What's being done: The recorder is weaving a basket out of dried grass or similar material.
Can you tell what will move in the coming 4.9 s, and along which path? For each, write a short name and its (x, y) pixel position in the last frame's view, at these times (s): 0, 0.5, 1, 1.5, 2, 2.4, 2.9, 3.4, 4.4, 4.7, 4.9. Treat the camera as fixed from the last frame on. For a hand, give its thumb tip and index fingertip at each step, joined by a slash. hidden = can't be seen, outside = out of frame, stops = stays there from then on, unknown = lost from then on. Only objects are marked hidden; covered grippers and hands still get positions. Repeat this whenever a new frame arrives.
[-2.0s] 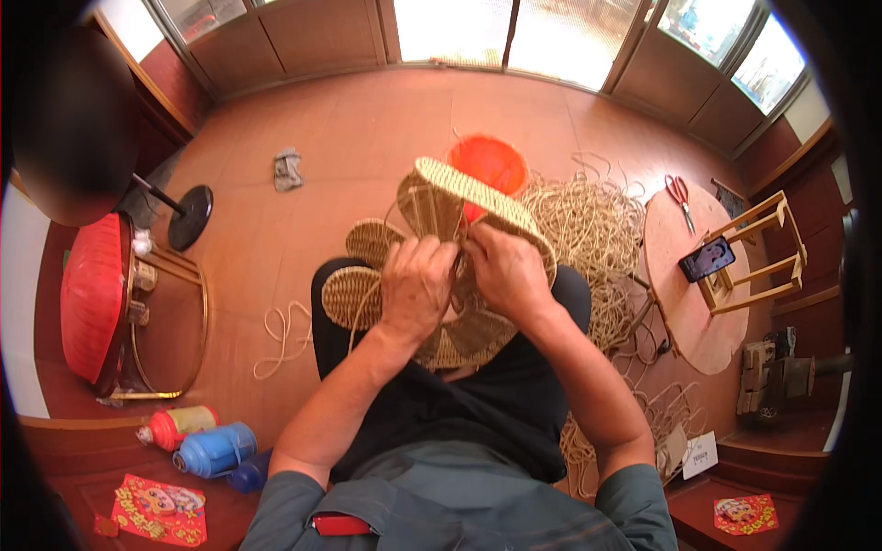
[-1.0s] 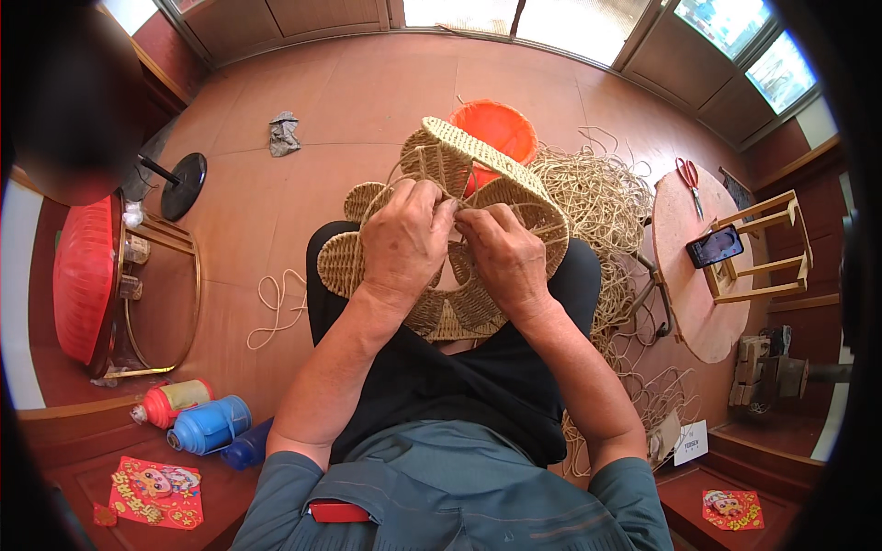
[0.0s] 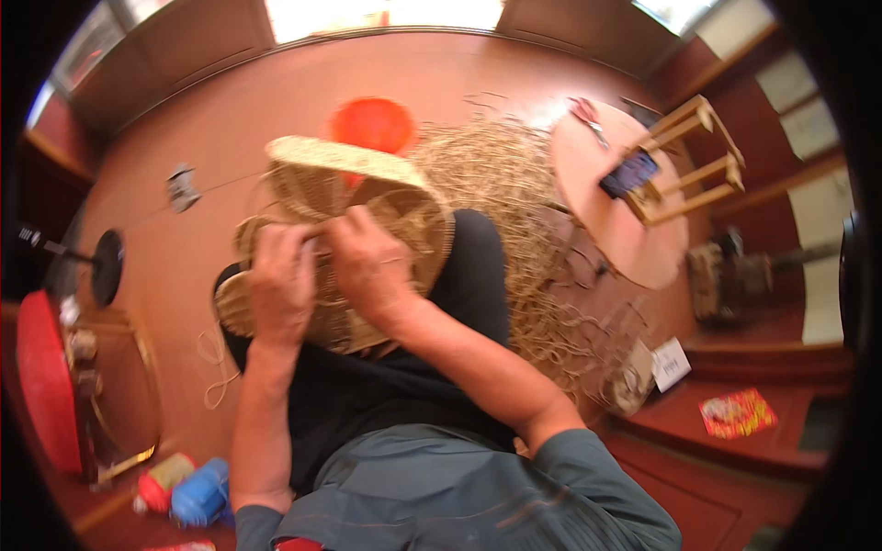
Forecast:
long twisted straw cord: (262, 200) (253, 195) (265, 203) (253, 225) (260, 277) (282, 294) (277, 300) (266, 298) (268, 233) (282, 232) (312, 246)
left hand: (307, 240)/(309, 232) (306, 258)/(303, 251) (292, 261)/(290, 252) (236, 264)/(231, 242) (216, 297)/(219, 283) (243, 338)/(243, 333) (249, 329)/(251, 329) (243, 320)/(242, 320) (270, 244)/(283, 237) (254, 248)/(258, 238) (354, 285)/(350, 274)
right hand: (342, 244)/(338, 240) (326, 263)/(332, 259) (327, 268)/(329, 259) (338, 260)/(331, 231) (321, 268)/(315, 236) (346, 271)/(335, 256) (347, 262)/(338, 251) (356, 256)/(342, 231) (296, 254)/(266, 200) (316, 250)/(307, 213) (407, 237)/(400, 215)

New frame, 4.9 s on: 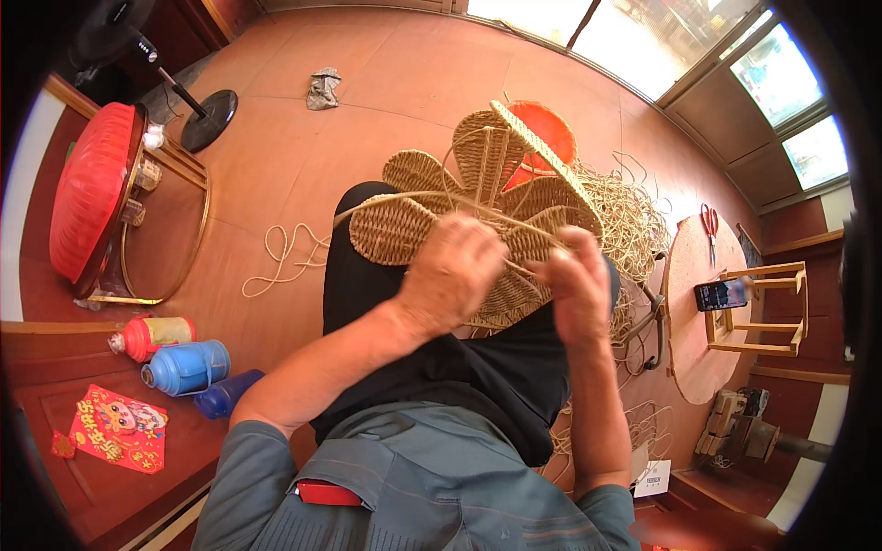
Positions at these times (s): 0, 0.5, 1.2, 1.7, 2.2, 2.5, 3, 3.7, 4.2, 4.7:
long twisted straw cord: (475, 209) (505, 337) (426, 394) (406, 337) (421, 331) (415, 320) (389, 311) (282, 269) (278, 267) (424, 352)
left hand: (496, 264)/(498, 253) (359, 268)/(362, 265) (310, 273)/(308, 267) (291, 269)/(289, 260) (298, 264)/(294, 255) (299, 255)/(293, 245) (267, 227)/(265, 209) (164, 183)/(161, 183) (201, 197)/(202, 181) (437, 225)/(447, 210)
right hand: (561, 250)/(561, 229) (714, 375)/(716, 374) (632, 523)/(636, 519) (577, 331)/(580, 309) (711, 355)/(707, 346) (703, 423)/(698, 428) (520, 263)/(527, 233) (439, 214)/(446, 200) (446, 208)/(445, 185) (487, 214)/(480, 196)

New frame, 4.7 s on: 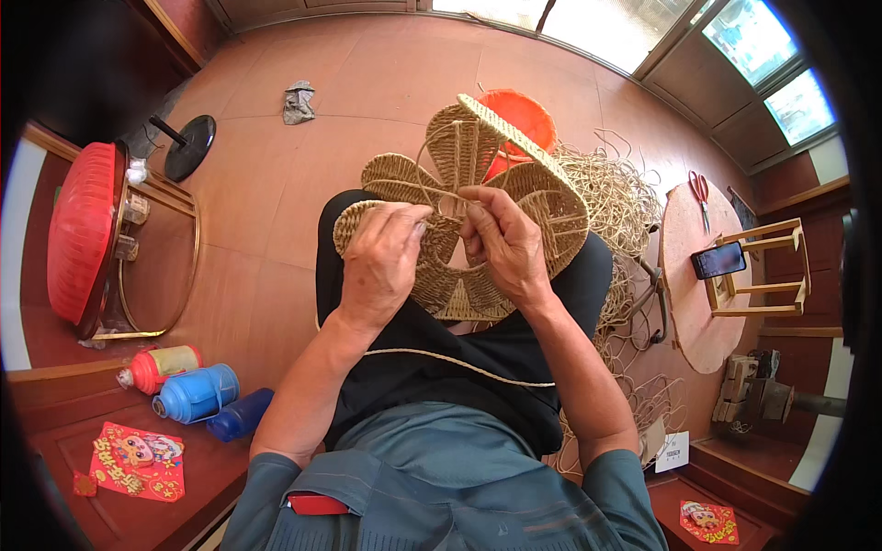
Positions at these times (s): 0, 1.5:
left hand: (418, 225)/(426, 209) (452, 222)/(459, 210)
right hand: (467, 208)/(458, 191) (479, 214)/(482, 148)

